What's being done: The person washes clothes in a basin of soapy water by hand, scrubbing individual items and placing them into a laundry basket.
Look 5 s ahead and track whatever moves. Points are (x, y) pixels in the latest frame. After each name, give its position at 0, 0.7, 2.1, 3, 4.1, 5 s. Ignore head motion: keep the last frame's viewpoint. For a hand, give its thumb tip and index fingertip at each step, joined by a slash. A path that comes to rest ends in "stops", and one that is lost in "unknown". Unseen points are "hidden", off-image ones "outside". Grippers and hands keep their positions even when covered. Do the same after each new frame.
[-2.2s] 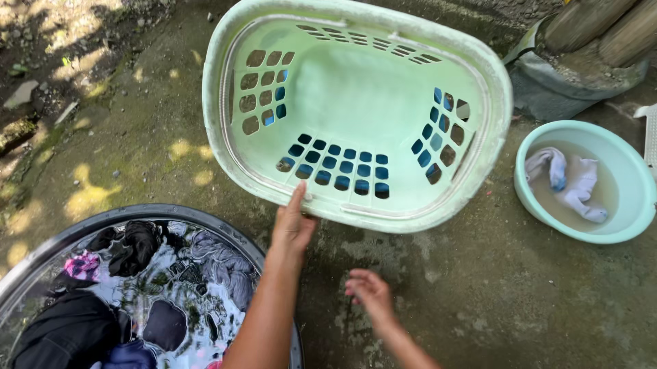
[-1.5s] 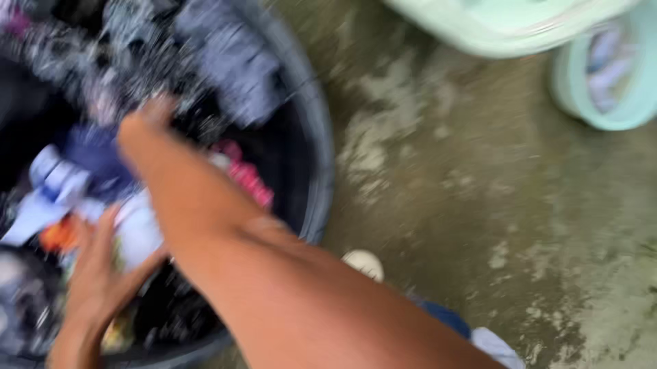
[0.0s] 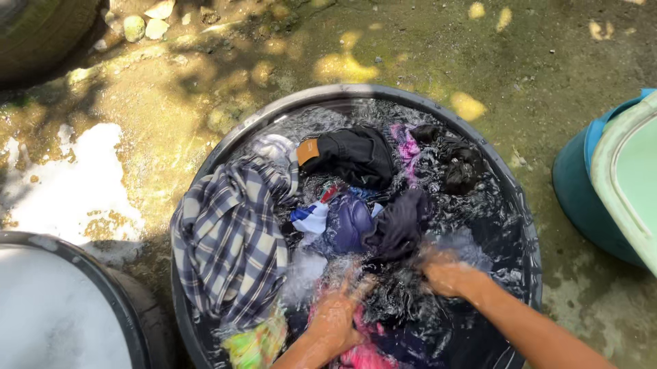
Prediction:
navy and red garment: (364, 338) (366, 279) (351, 270) (314, 296) (351, 230) (312, 279)
left hand: (365, 343)/(373, 279) (355, 270)/(361, 260) (348, 269)/(352, 265) (299, 276)/(305, 259) (362, 283)/(333, 241) (300, 268)/(313, 262)
right hand: (425, 291)/(408, 258) (383, 229)/(373, 231) (356, 247)/(348, 241) (313, 240)/(324, 241) (365, 214)/(348, 216) (321, 252)/(335, 236)

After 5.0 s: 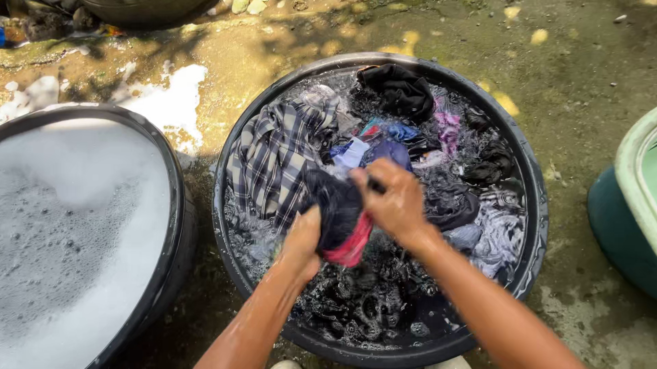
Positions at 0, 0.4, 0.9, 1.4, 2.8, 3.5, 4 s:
navy and red garment: (339, 215) (360, 244) (374, 193) (338, 245) (330, 218) (344, 240) (371, 235)
left hand: (331, 206)/(342, 205) (353, 272)/(347, 251) (370, 232)/(359, 194) (331, 218)/(338, 210) (250, 136)/(257, 116) (357, 278)/(350, 258) (334, 246)/(310, 183)
right hand: (354, 182)/(367, 175) (369, 277)/(371, 249) (389, 185)/(378, 171) (311, 250)/(333, 254) (407, 238)/(390, 225) (382, 271)/(376, 255) (374, 231)/(369, 223)

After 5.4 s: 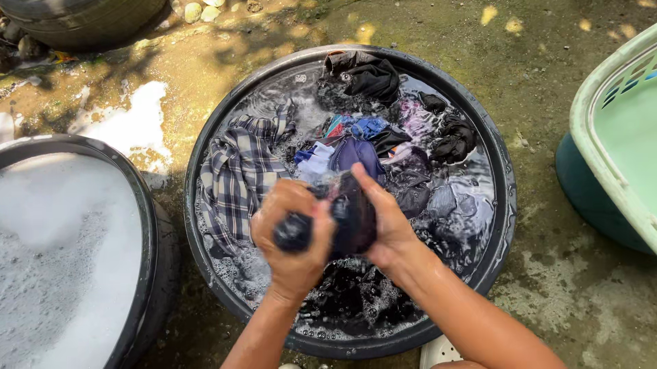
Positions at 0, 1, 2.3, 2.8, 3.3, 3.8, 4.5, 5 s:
navy and red garment: (334, 220) (427, 225) (645, 170) stops
black garment: hidden hidden (344, 203) (288, 216) (344, 239) (354, 245) (328, 204) (377, 202)
left hand: (328, 208)/(308, 213) (413, 171)/(416, 183) (324, 180)/(331, 163) (270, 196)/(293, 188) (331, 283)/(333, 244) (339, 245)/(333, 226) (310, 186)/(321, 180) (318, 239)/(311, 222)
right hand: (361, 167)/(336, 184) (457, 221)/(437, 216) (383, 196)/(358, 200) (273, 236)/(296, 224) (362, 256)/(348, 212) (350, 226)/(356, 216) (309, 198)/(330, 187) (445, 142)/(450, 146)

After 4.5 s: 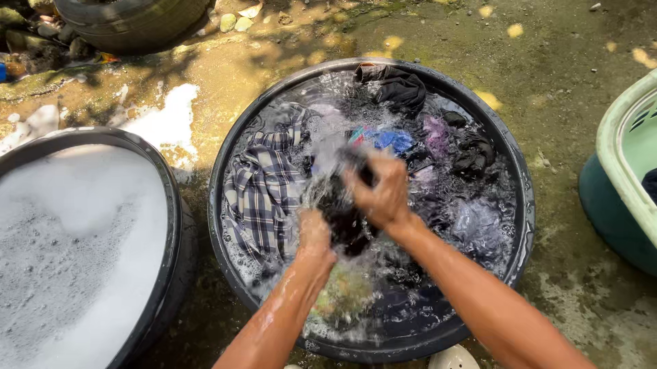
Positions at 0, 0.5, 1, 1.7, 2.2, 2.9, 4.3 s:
black garment: (344, 205) (391, 206) (378, 270) (439, 199) (385, 213) (390, 238) (385, 257)
left hand: (327, 188)/(337, 183) (333, 238)/(327, 222) (380, 274)/(370, 255) (368, 170)/(377, 171) (350, 213)/(339, 194) (376, 252)/(358, 222) (365, 267)/(359, 238)
right hand: (327, 197)/(347, 188) (461, 152)/(466, 156) (387, 278)/(387, 252) (555, 157)/(556, 115) (426, 211)/(425, 201) (393, 222)/(391, 210) (400, 231)/(399, 226)

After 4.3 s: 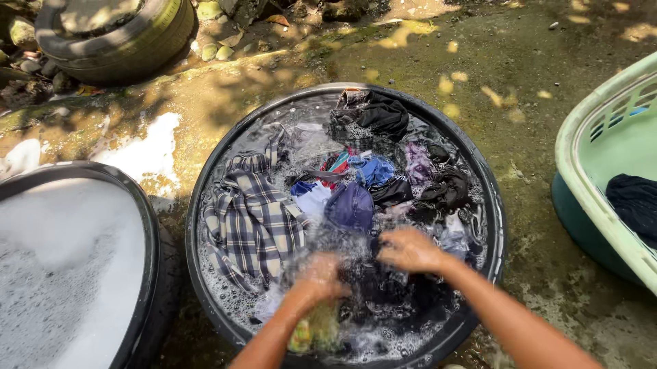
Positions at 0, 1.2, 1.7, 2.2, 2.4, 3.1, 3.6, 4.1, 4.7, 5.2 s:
black garment: (368, 279) (359, 289) (377, 204) (333, 242) (315, 248) (364, 283) (348, 207) (368, 200) (314, 263) (343, 248)
left hand: (347, 289)/(342, 260) (353, 297)/(344, 290) (352, 155)/(349, 156) (310, 200)/(327, 202) (306, 209)/(329, 210) (359, 303)/(351, 265) (351, 268)/(317, 212) (363, 219)/(345, 182) (284, 230)/(313, 216) (308, 223)/(304, 226)
right hand: (380, 252)/(380, 247) (370, 289)/(375, 277) (390, 191)/(373, 200) (300, 197)/(319, 212) (296, 244)/(315, 250) (373, 297)/(373, 273) (364, 196)/(370, 196) (406, 180)/(363, 184) (310, 324)/(318, 258) (366, 237)/(363, 191)

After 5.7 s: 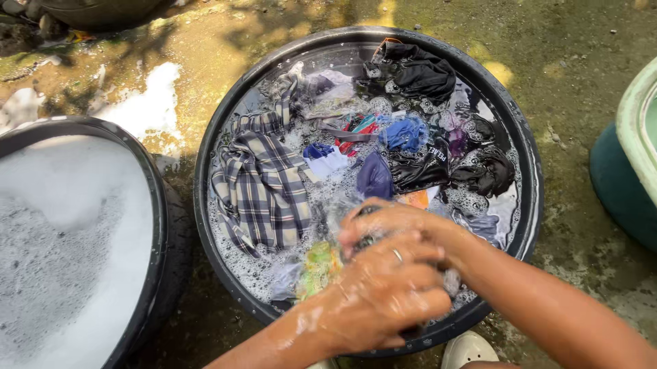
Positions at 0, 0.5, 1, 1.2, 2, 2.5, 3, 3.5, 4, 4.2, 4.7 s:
black garment: (385, 251) (375, 267) outside outside stops
black garment: hidden hidden (444, 265) (444, 265) (418, 160) (365, 225) (366, 235) (379, 225) (423, 164) (386, 196) (376, 249)
left hand: (407, 333)/(427, 309) (404, 321)/(404, 319) (486, 251)/(478, 205) (387, 284)/(379, 249) (429, 111)/(428, 101) (333, 187)/(340, 187) (360, 268)/(345, 210) (360, 235)/(364, 196) (390, 156)/(375, 111) (332, 184)/(353, 163) (354, 252)/(365, 243)
right hand: (350, 239)/(356, 243) (352, 255)/(353, 245) outside/(652, 149) (603, 169)/(552, 150) (445, 160)/(411, 170) (339, 189)/(365, 195) (399, 252)/(397, 209) (397, 223)/(385, 203) (437, 182)/(428, 121) (443, 215)/(435, 178) (398, 264)/(386, 260)

